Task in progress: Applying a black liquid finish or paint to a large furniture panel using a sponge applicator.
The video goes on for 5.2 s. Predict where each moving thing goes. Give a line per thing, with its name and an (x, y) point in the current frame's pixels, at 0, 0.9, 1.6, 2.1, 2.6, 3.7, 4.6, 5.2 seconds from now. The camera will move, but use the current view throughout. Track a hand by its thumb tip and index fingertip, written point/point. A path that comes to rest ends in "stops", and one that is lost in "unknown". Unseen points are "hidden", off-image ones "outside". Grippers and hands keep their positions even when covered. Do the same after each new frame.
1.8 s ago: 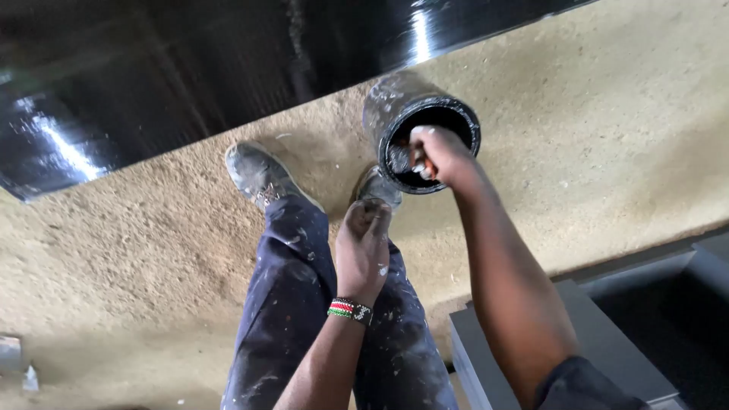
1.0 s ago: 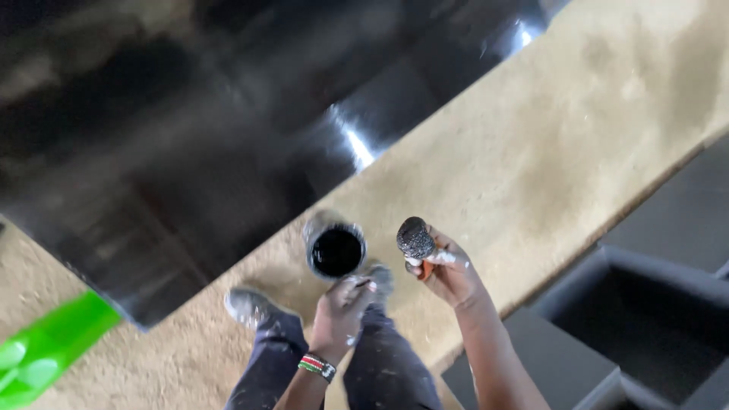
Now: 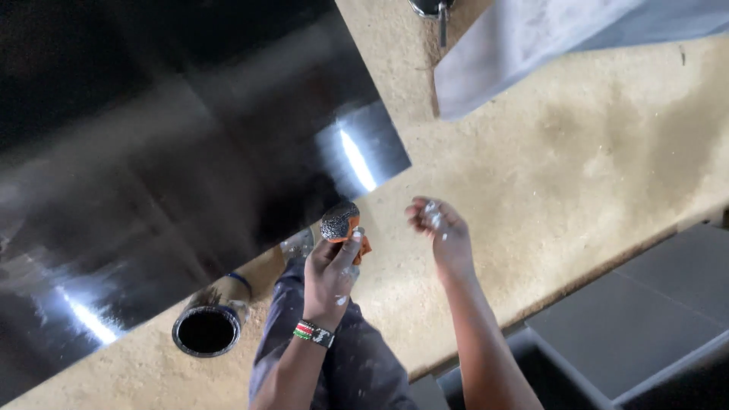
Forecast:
orange sponge applicator with black-stained tip: (342, 225) (382, 105) (386, 121) (375, 132) (363, 165) (160, 399) outside outside
left hand: (358, 229)/(359, 245) (402, 102)/(400, 108) (406, 115)/(409, 129) (394, 123)/(399, 137) (380, 158)/(385, 167) outside outside outside
right hand: (428, 208)/(415, 201) (367, 103)/(359, 109) (370, 119)/(359, 119) (372, 114)/(367, 120) (378, 116)/(372, 124) (157, 397)/(142, 385) outside outside

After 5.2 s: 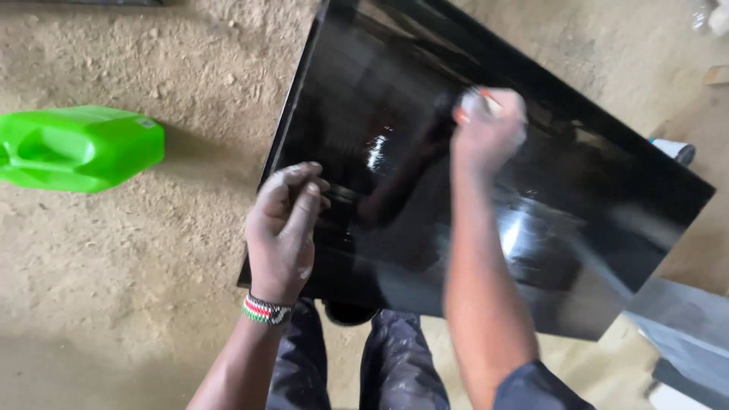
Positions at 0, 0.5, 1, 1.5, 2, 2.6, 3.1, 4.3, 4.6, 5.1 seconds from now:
orange sponge applicator with black-stained tip: (468, 107) (468, 133) (306, 19) (461, 104) (496, 98) outside (544, 93) (219, 288) (309, 349) (413, 397)
left hand: (311, 187)/(313, 174) (270, 145)/(275, 137) (272, 130)/(278, 122) (282, 134)/(289, 131) (301, 117)/(312, 108) (288, 105)/(309, 104) (352, 112)/(361, 113) (131, 334)/(157, 314) (226, 395)/(239, 381) outside
right hand: (476, 99)/(482, 94) (467, 132)/(479, 116) (298, 15)/(307, 11) (451, 87)/(460, 82) (498, 96)/(506, 84) outside (556, 73)/(561, 72) (223, 303)/(228, 292) (310, 348)/(303, 338) (426, 401)/(414, 387)

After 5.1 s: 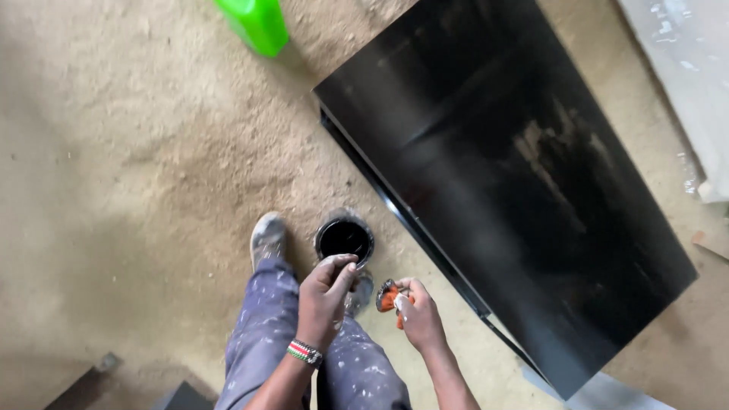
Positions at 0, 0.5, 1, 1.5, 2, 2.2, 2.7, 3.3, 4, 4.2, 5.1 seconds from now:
orange sponge applicator with black-stained tip: (391, 297) (351, 252) (355, 251) (359, 250) (351, 258) (348, 259) (349, 256) (350, 260) (350, 261) (352, 255) (404, 303)
left hand: (353, 266)/(358, 261) (318, 279)/(322, 272) (330, 270)/(329, 267) (328, 271)/(329, 272) (323, 273)/(324, 273) (322, 272)/(322, 271) (321, 268)/(322, 270) (318, 266)/(320, 268) (317, 265)/(320, 266) (315, 264)/(318, 266) (308, 258)/(317, 249)
right hand: (403, 301)/(393, 292) (356, 256)/(356, 248) (367, 243)/(373, 240) (367, 239)/(360, 242) (354, 251)/(354, 247) (350, 250)/(351, 249) (346, 251)/(346, 248) (344, 254)/(344, 254) (346, 252)/(348, 254) (349, 247)/(351, 250) (422, 297)/(409, 280)

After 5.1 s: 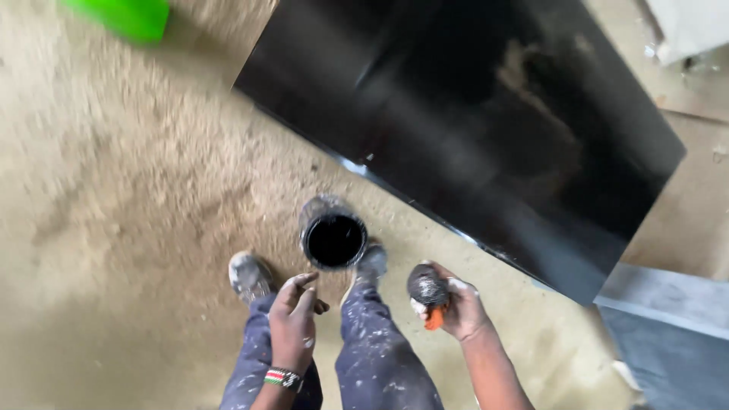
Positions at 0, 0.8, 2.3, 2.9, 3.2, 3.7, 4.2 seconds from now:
orange sponge applicator with black-stained tip: (428, 292) (581, 126) (609, 96) (592, 48) (632, 119) outside (595, 97)
left hand: (313, 290)/(319, 275) (514, 172)/(514, 157) (495, 75)/(497, 76) (538, 89)/(540, 89) (556, 74)/(559, 75) (485, 43)/(485, 44) (548, 82)/(548, 83)
right hand: (446, 281)/(425, 265) (586, 126)/(593, 117) (620, 88)/(623, 86) (591, 48)/(597, 44) (644, 113)/(645, 113) outside (597, 98)/(604, 96)

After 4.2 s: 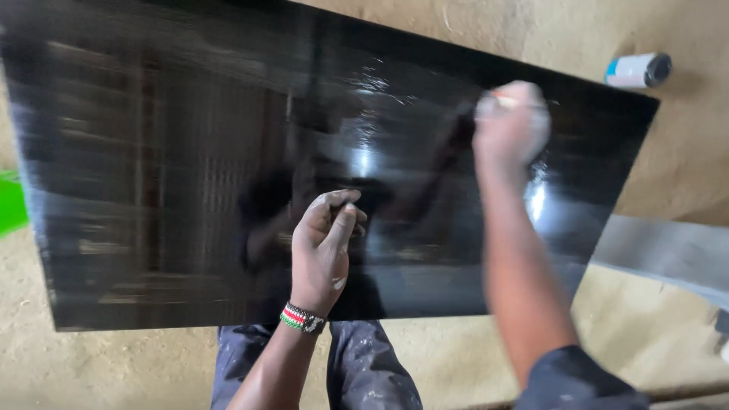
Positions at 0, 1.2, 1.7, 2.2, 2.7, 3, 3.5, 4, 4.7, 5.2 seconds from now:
orange sponge applicator with black-stained tip: (491, 101) (404, 117) (541, 195) (358, 350) (306, 319) (320, 268) (330, 261) (318, 285) (318, 278) (308, 303)
left hand: (351, 206)/(355, 201) (313, 225)/(319, 217) (382, 258)/(387, 251) (311, 354)/(320, 341) (293, 367)/(298, 358) (286, 360)/(289, 341) (287, 357)/(295, 344) stops
right hand: (495, 100)/(500, 98) (401, 117)/(408, 116) (553, 183)/(554, 189) (363, 344)/(350, 332) (307, 317)/(304, 314) (317, 266)/(318, 261) (330, 256)/(330, 258) (316, 278)/(317, 276) (312, 269)/(310, 270) (300, 295)/(301, 293)

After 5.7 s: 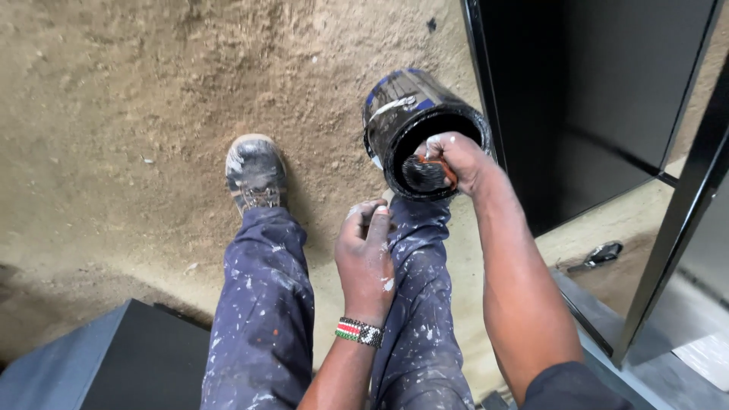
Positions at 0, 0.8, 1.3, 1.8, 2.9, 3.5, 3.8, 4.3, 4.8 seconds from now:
orange sponge applicator with black-stained tip: (426, 172) (622, 302) outside outside outside outside outside outside outside
left hand: (382, 209)/(386, 206) (487, 266)/(491, 282) outside outside outside outside unknown
right hand: (429, 156)/(424, 155) (680, 327)/(612, 254) outside outside outside outside outside outside outside

